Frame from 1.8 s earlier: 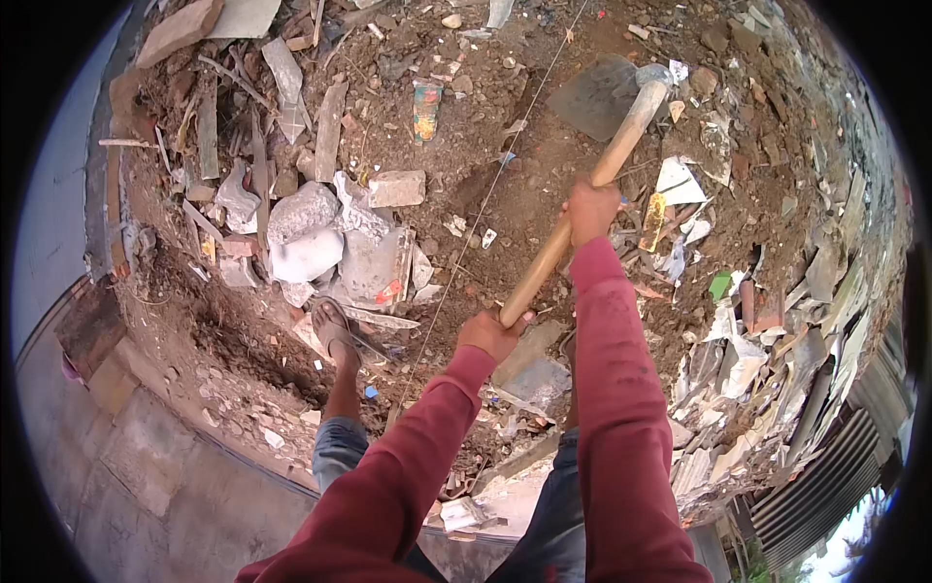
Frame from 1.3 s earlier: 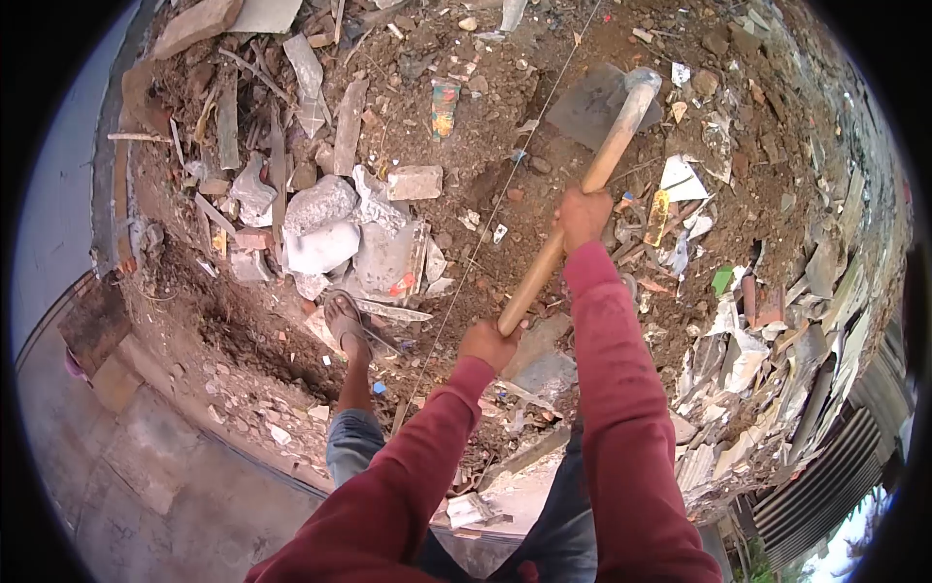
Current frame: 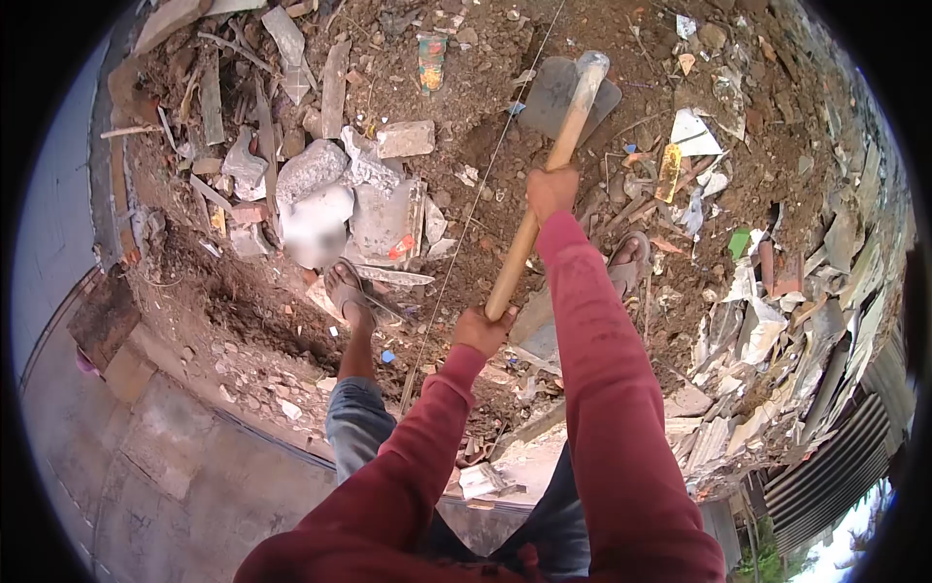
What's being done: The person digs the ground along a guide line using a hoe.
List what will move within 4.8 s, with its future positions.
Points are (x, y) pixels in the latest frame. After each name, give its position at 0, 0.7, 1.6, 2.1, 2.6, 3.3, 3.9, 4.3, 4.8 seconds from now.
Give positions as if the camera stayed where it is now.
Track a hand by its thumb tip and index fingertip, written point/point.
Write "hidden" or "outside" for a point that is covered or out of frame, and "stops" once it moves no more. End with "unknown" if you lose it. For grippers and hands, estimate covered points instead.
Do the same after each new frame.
hoe with wooden handle: (561, 152) (528, 200) (780, 345) (849, 341) (664, 122) (545, 206) (507, 233) (547, 241) (790, 337)
left hand: (514, 311)/(498, 315) (506, 363)/(485, 375) (790, 525)/(764, 491) (672, 372)/(686, 338) (571, 283)/(551, 287) (502, 357)/(484, 368) (488, 389)/(471, 401) (552, 402)/(526, 402) (733, 525)/(710, 510)
right hand: (534, 161)/(536, 172) (503, 210)/(506, 219) (744, 278)/(749, 284) (843, 316)/(841, 320) (631, 131)/(633, 138) (524, 215)/(523, 228) (489, 243)/(495, 252) (523, 226)/(525, 236) (759, 313)/(751, 317)

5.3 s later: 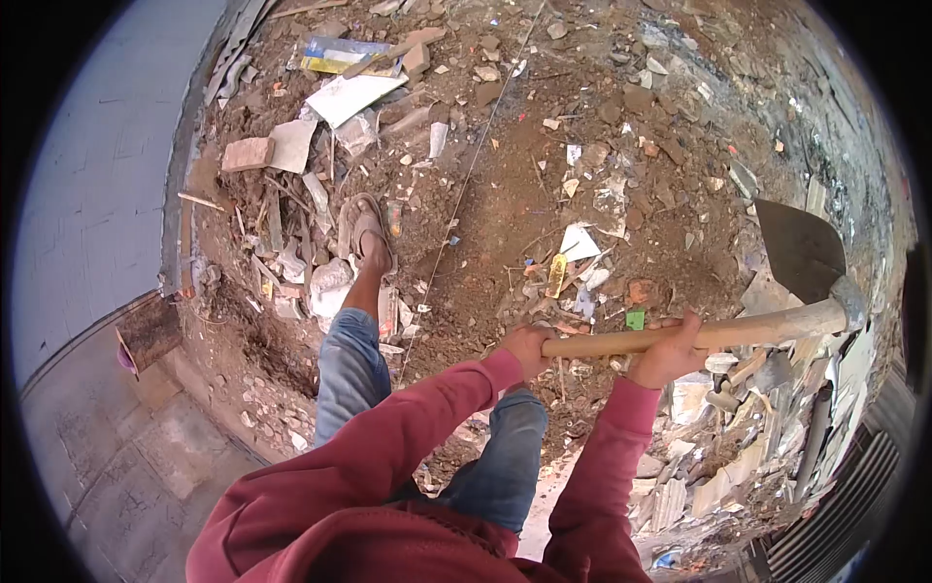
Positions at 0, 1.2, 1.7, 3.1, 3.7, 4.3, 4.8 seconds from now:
hoe with wooden handle: (728, 334) (546, 92) (560, 83) (540, 131) (549, 136) (558, 107) (517, 112)
left hand: (554, 354)/(554, 343) (514, 175)/(504, 187) (521, 169)/(511, 181) (492, 219)/(474, 234) (493, 221)/(477, 228) (524, 191)/(509, 202) (509, 200)/(505, 216)
right hand: (694, 311)/(688, 314) (532, 95)/(533, 102) (541, 86)/(542, 94) (520, 140)/(521, 147) (528, 138)/(529, 145) (545, 113)/(546, 119) (504, 119)/(515, 126)

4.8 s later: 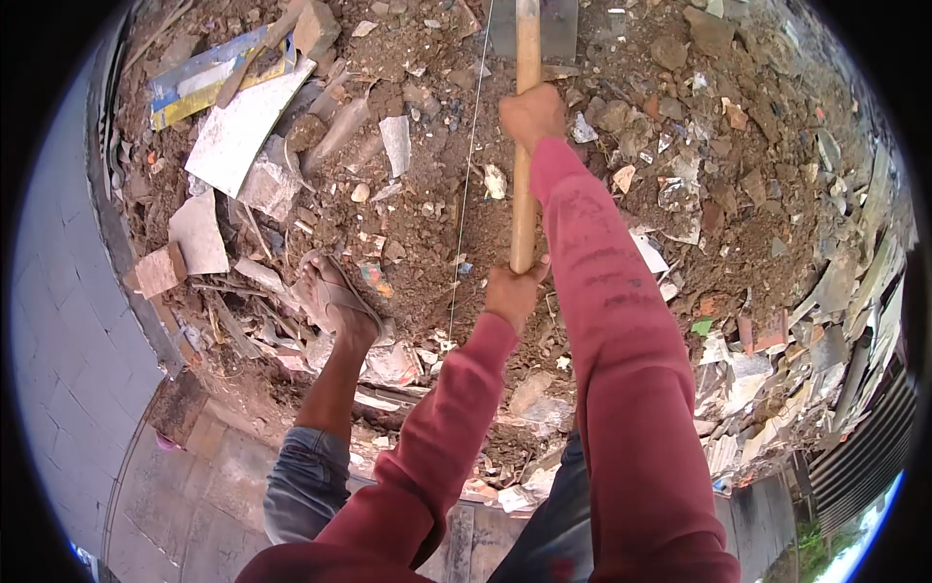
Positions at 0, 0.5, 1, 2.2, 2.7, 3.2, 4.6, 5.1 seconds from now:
hoe with wooden handle: (529, 82) (506, 181) (580, 258) (582, 150) (516, 272) (643, 350) (574, 166) (574, 122)
left hand: (545, 257)/(541, 279) (514, 365)/(509, 383) (609, 436)/(608, 434) (556, 327)/(534, 338) (524, 414)/(512, 435) (674, 521)/(671, 493) (528, 345)/(514, 347) (537, 301)/(518, 313)
right hand: (506, 99)/(527, 104) (488, 200)/(503, 197) (553, 250)/(563, 257) (555, 156)/(560, 173) (501, 279)/(509, 288) (607, 313)/(610, 319) (548, 174)/(554, 186) (545, 139)/(555, 152)

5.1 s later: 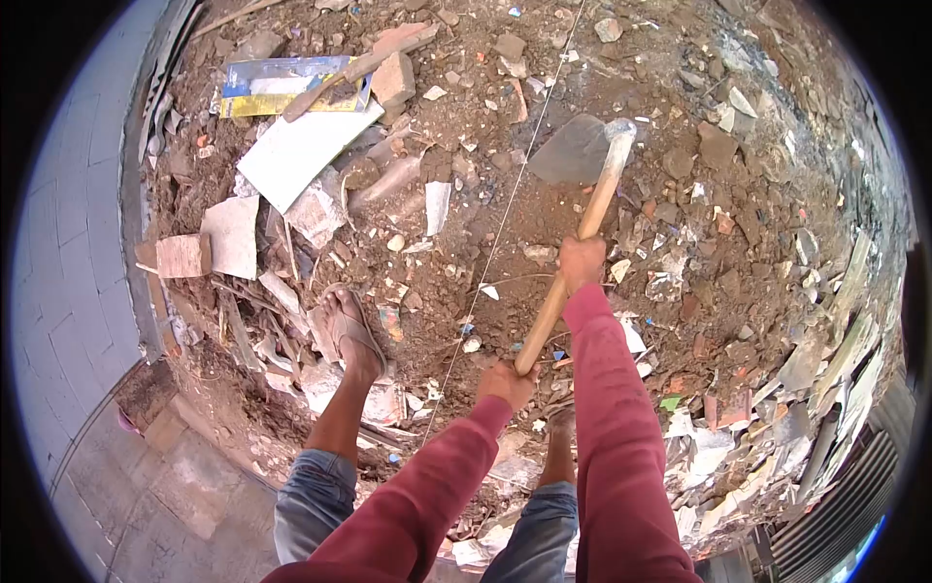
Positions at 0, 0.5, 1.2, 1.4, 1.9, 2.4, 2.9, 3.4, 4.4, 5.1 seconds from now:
hoe with wooden handle: (591, 222) (592, 215) (578, 208) (562, 226) (505, 346) (563, 382) (710, 462) (695, 193) (546, 266) (547, 263)
left hand: (537, 365)/(517, 373) (543, 359)/(524, 367) (551, 350)/(536, 365) (530, 372)/(517, 386) (499, 463)/(485, 474) (577, 513)/(567, 505) (560, 539)/(558, 520) (588, 335)/(570, 324) (539, 426)/(519, 434) (520, 418)/(498, 429)
right hand: (566, 232)/(571, 243) (570, 224)/(577, 233) (557, 214)/(567, 218) (537, 233)/(545, 242) (491, 353)/(499, 355) (541, 367)/(543, 374) (688, 466)/(687, 467) (665, 198)/(659, 209) (527, 286)/(537, 283) (530, 271)/(535, 277)

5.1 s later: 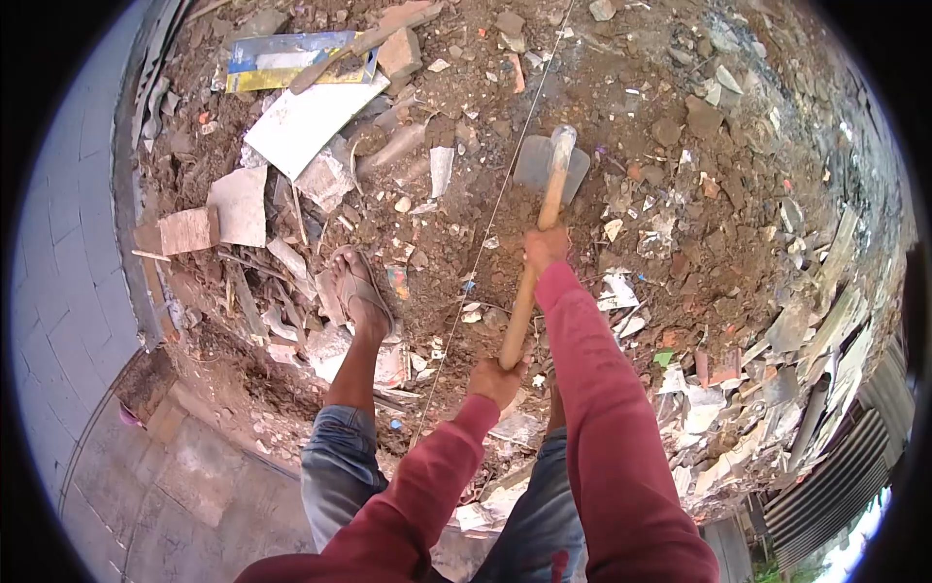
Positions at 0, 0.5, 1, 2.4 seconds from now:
hoe with wooden handle: (548, 219) (520, 184) (621, 146) (575, 340)
left hand: (529, 361)/(508, 374) (517, 323)/(505, 329) (565, 280)/(543, 287) (597, 469)/(582, 463)
right hand: (531, 228)/(536, 234) (512, 199)/(529, 196) (600, 155)/(601, 161) (549, 328)/(549, 331)

